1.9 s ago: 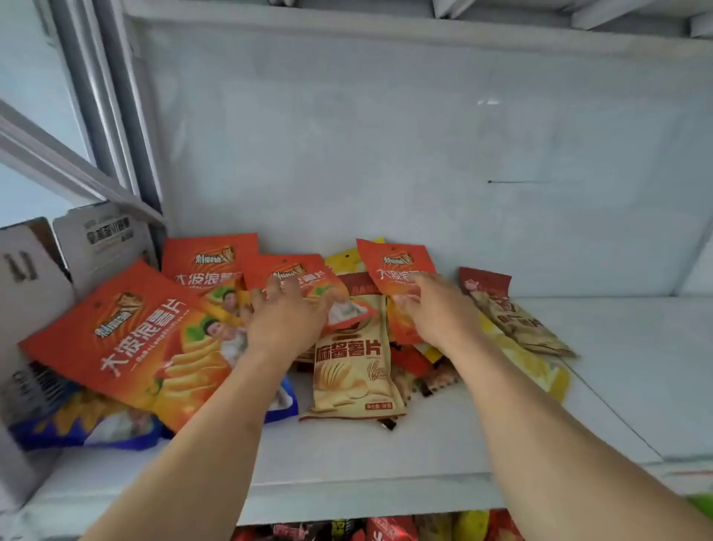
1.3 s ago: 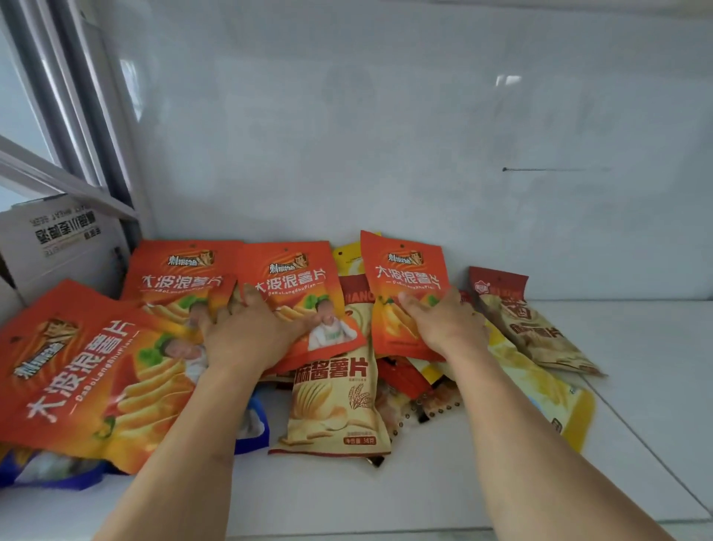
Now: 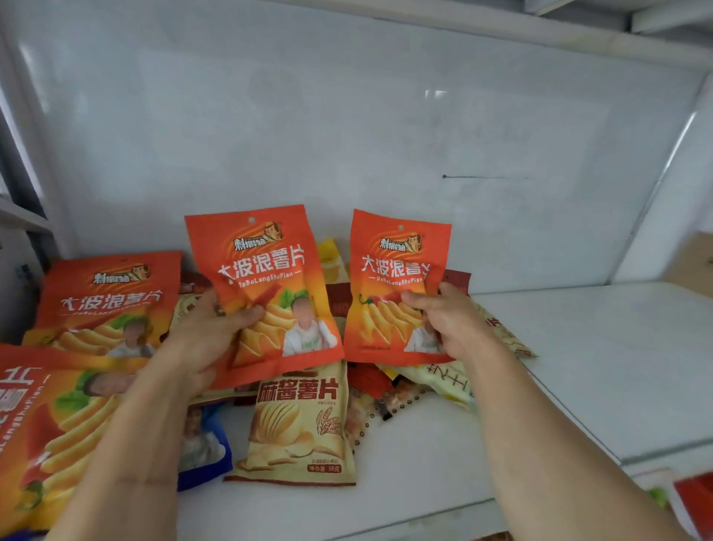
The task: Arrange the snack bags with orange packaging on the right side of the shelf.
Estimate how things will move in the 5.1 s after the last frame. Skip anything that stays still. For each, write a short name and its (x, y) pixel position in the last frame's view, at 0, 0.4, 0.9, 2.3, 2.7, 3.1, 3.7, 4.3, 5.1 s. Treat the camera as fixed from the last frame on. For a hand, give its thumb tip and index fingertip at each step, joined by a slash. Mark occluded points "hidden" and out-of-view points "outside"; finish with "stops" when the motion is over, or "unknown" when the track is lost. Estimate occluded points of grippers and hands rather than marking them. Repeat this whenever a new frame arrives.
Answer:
orange chip bag: (267, 296) (343, 245) (614, 328) outside (709, 298) (712, 298) outside stops
orange chip bag: (398, 290) (490, 273) (661, 308) (674, 260) (644, 257) stops
orange chip bag: (106, 309) (106, 309) (106, 309) (106, 309) (106, 309) (106, 309) (106, 309) (106, 309) (121, 299)
left hand: (265, 311)/(254, 288) (357, 274)/(343, 247) (606, 337)/(582, 320) (710, 300)/(696, 303) (692, 294)/(677, 292) (680, 294)/(655, 291) (626, 378)/(632, 380) (461, 428)/(457, 435) (52, 415)/outside
right hand: (396, 292)/(410, 289) (494, 288)/(499, 291) (671, 319)/(674, 319) outside/(690, 272) (693, 276)/(685, 277) (705, 268)/(701, 262) (648, 354)/(621, 347) (491, 382)/(470, 374) (149, 297)/(167, 285)

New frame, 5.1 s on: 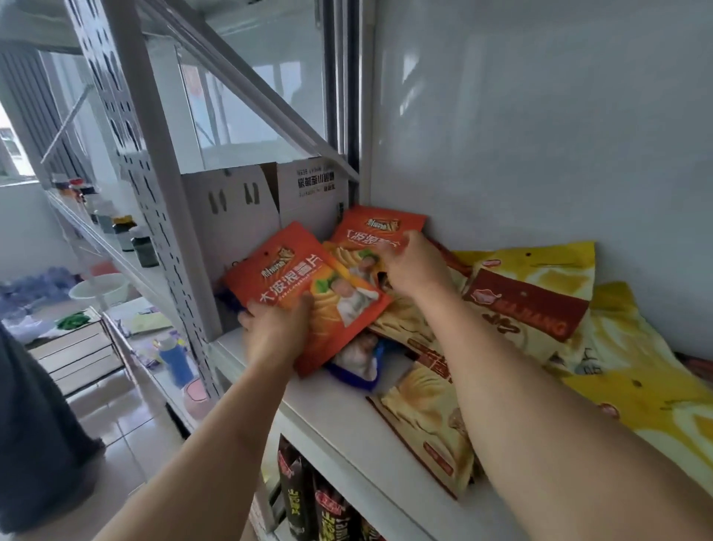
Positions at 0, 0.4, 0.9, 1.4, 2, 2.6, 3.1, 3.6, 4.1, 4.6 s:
orange chip bag: (309, 296) (318, 285) (336, 276) (344, 269) (388, 293) (485, 484) hidden hidden hidden hidden
orange chip bag: (373, 240) (382, 236) (407, 218) (416, 216) (494, 228) outside hidden hidden hidden hidden
left hand: (307, 290)/(253, 304) (318, 271)/(286, 253) (341, 266)/(315, 247) (353, 262)/(299, 232) (381, 286)/(380, 274) (466, 443)/(484, 420) unknown
right hand: (376, 238)/(397, 236) (383, 227)/(391, 236) (401, 223)/(393, 241) (385, 235)/(388, 244) (459, 244)/(461, 248) outside unknown

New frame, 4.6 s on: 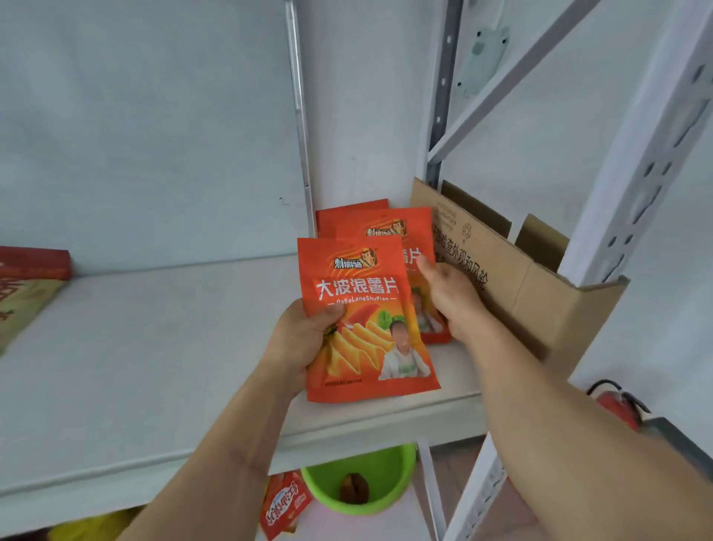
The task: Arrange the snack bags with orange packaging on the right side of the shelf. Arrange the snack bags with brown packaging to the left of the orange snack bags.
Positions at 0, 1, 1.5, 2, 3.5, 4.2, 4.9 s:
orange chip bag: (365, 319) (384, 295) stops
orange chip bag: (403, 262) (380, 217) stops
left hand: (347, 305)/(347, 302) (349, 283)/(313, 280) (136, 391)/(125, 397) outside outside outside outside
right hand: (416, 253)/(412, 277) (399, 253)/(425, 239) (205, 350)/(215, 345) outside outside outside outside

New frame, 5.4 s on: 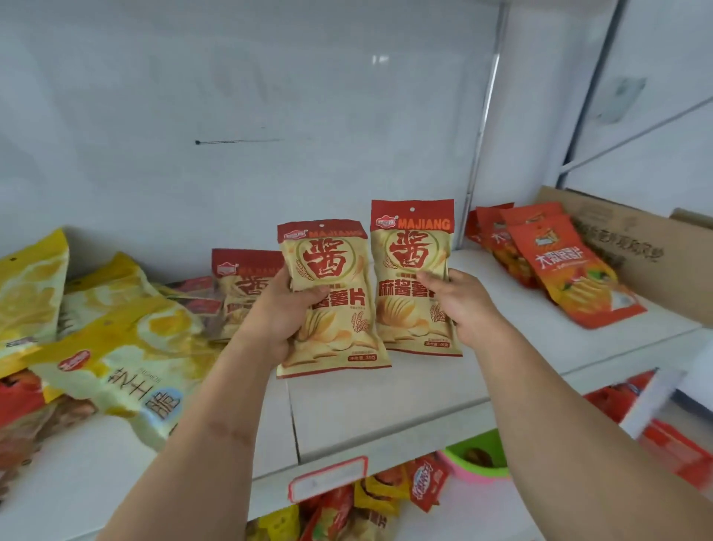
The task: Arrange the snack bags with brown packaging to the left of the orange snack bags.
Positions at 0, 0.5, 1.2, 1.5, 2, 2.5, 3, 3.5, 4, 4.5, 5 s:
brown and beige MAJIANG chip bag: (414, 277) (458, 248) (443, 222) (432, 204) stops
brown and beige MAJIANG chip bag: (331, 297) (405, 274) (446, 278) (450, 275) (444, 269) (447, 258) (447, 258) (447, 258) (447, 258) hidden hidden
brown and beige MAJIANG chip bag: (243, 290) (243, 290) (243, 290) (243, 290) (243, 290) (243, 290) (258, 294) (248, 295) (220, 272) (121, 254) outside
left hand: (329, 288)/(325, 271) (414, 265)/(407, 250) (455, 263)/(438, 258) (463, 259)/(445, 253) (456, 254)/(421, 252) (360, 286)/(350, 292) (231, 316)/(224, 310) (195, 292)/(193, 298) (144, 282)/(138, 282) outside outside
right hand: (415, 271)/(414, 276) (462, 243)/(460, 242) (483, 211)/(463, 238) (464, 233)/(458, 242) (457, 234)/(461, 235) (389, 264)/(382, 254) (268, 299)/(279, 302) (233, 307)/(272, 293) (202, 277)/(220, 261) (100, 269)/(109, 263) outside

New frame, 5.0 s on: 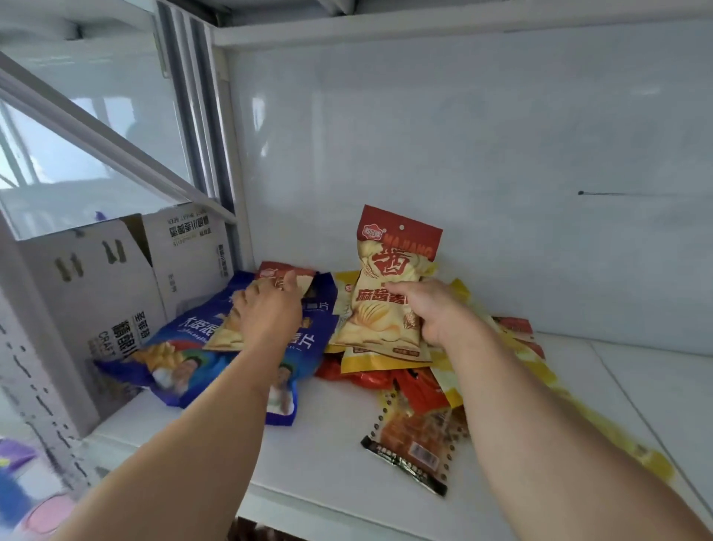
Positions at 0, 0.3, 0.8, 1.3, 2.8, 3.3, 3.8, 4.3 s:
brown and beige MAJIANG chip bag: (388, 283) (374, 296) (373, 300) (445, 282) outside outside outside outside
brown and beige MAJIANG chip bag: (260, 307) (270, 308) (294, 313) (325, 302) outside outside outside outside
left hand: (285, 275)/(263, 283) (278, 303)/(231, 302) (279, 306)/(269, 312) (316, 295)/(319, 291) outside outside outside outside
right hand: (380, 288)/(380, 288) (364, 299)/(368, 298) (364, 296)/(370, 298) (431, 287)/(438, 288) outside outside outside outside

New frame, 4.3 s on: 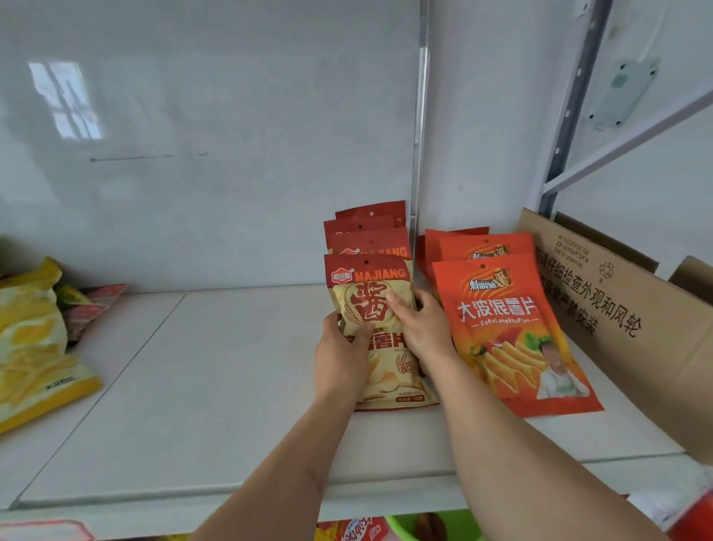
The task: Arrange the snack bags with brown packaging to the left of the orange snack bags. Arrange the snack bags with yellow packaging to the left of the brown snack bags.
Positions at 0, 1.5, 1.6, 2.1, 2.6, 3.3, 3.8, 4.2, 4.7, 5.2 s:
yellow cheese snack bag: (36, 374) (36, 374) (36, 374) (33, 383) (21, 343) (27, 342) (48, 326) (119, 324) (259, 293) (295, 287)
yellow cheese snack bag: outside outside outside outside outside outside outside outside (147, 308) (204, 310)
left hand: (368, 317)/(350, 311) (3, 398)/outside outside outside outside outside outside outside (105, 313)/(129, 308) (179, 303)/(193, 308)
right hand: (386, 290)/(399, 289) (69, 356)/(81, 353) (39, 353)/(58, 345) outside/(68, 344) outside/(14, 332) outside/(22, 340) outside/(34, 328) (66, 318)/(101, 325) (227, 283)/(257, 288) (272, 270)/(294, 281)

